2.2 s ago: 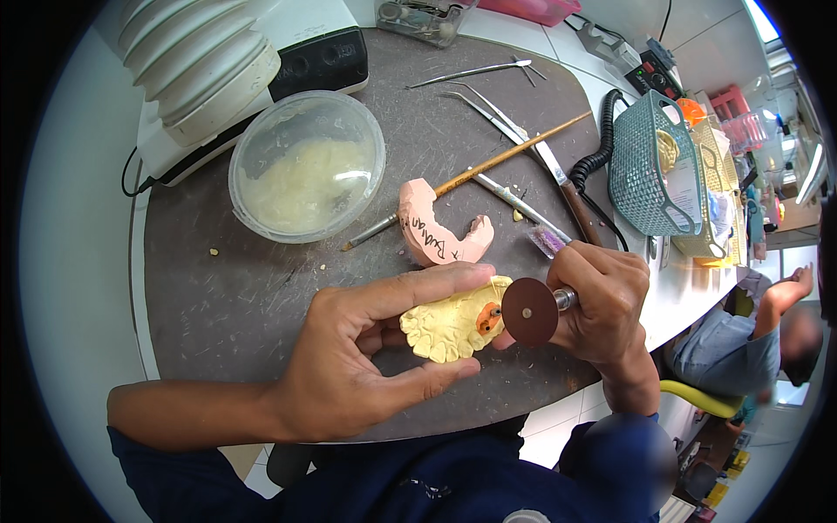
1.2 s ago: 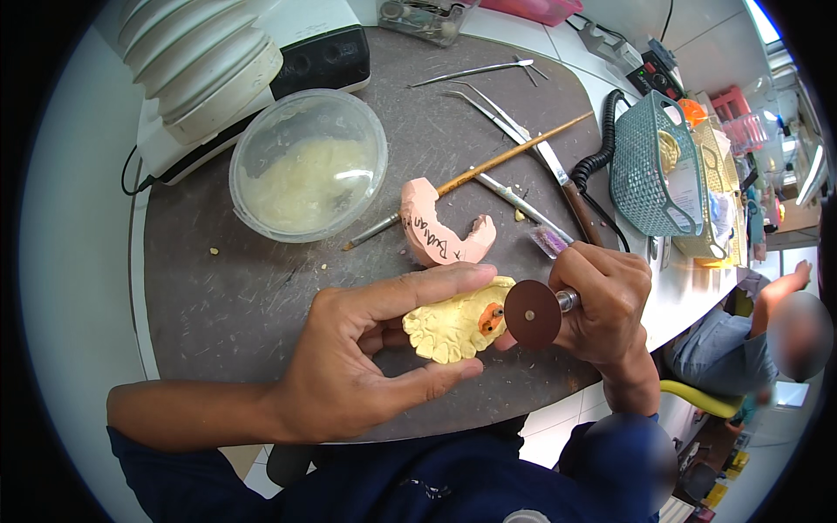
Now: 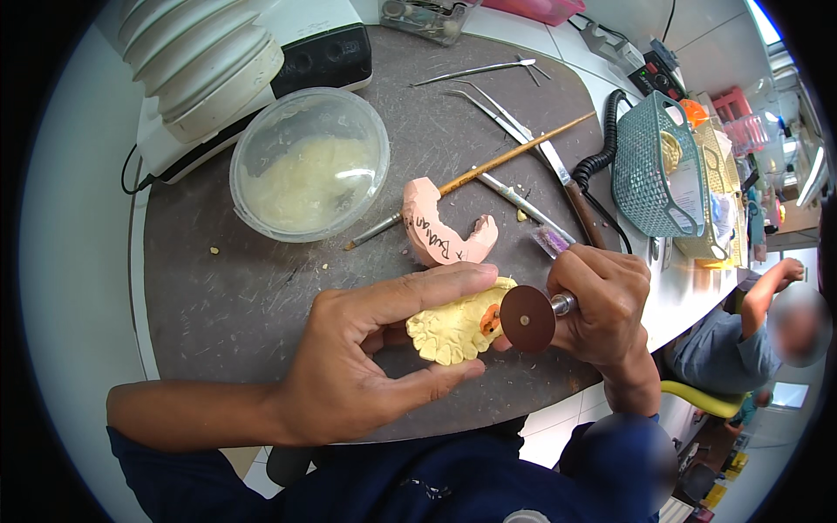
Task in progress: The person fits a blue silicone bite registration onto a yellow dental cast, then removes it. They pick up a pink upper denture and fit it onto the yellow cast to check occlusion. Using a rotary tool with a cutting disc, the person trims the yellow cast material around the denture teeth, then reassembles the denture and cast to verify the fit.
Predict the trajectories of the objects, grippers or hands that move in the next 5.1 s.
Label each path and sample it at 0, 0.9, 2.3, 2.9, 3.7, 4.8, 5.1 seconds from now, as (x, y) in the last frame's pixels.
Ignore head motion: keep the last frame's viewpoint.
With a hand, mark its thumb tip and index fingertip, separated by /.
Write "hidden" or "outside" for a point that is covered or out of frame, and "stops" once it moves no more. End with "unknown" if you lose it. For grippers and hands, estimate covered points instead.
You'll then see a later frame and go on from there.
left hand: (470, 383)/(486, 274) (468, 381)/(486, 275) (470, 386)/(476, 279) (482, 400)/(489, 259) (483, 402)/(492, 262) unknown

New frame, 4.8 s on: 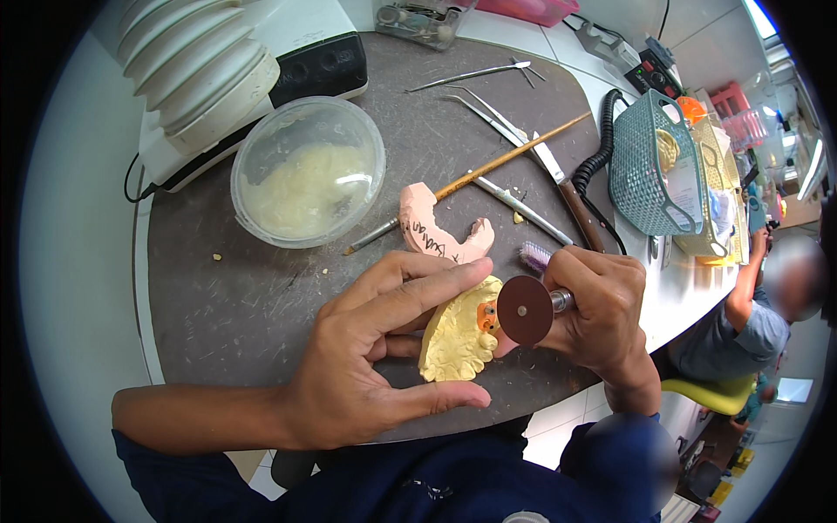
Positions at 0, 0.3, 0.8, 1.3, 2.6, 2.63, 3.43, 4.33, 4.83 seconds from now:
yellow dental cast: (458, 333) (458, 333) (459, 334) (457, 319) (455, 303) stops
rotary tool with cutting disc: (543, 306) (539, 306) (540, 305) (566, 289) (543, 311) (543, 312) (538, 322) (538, 318) (543, 314)

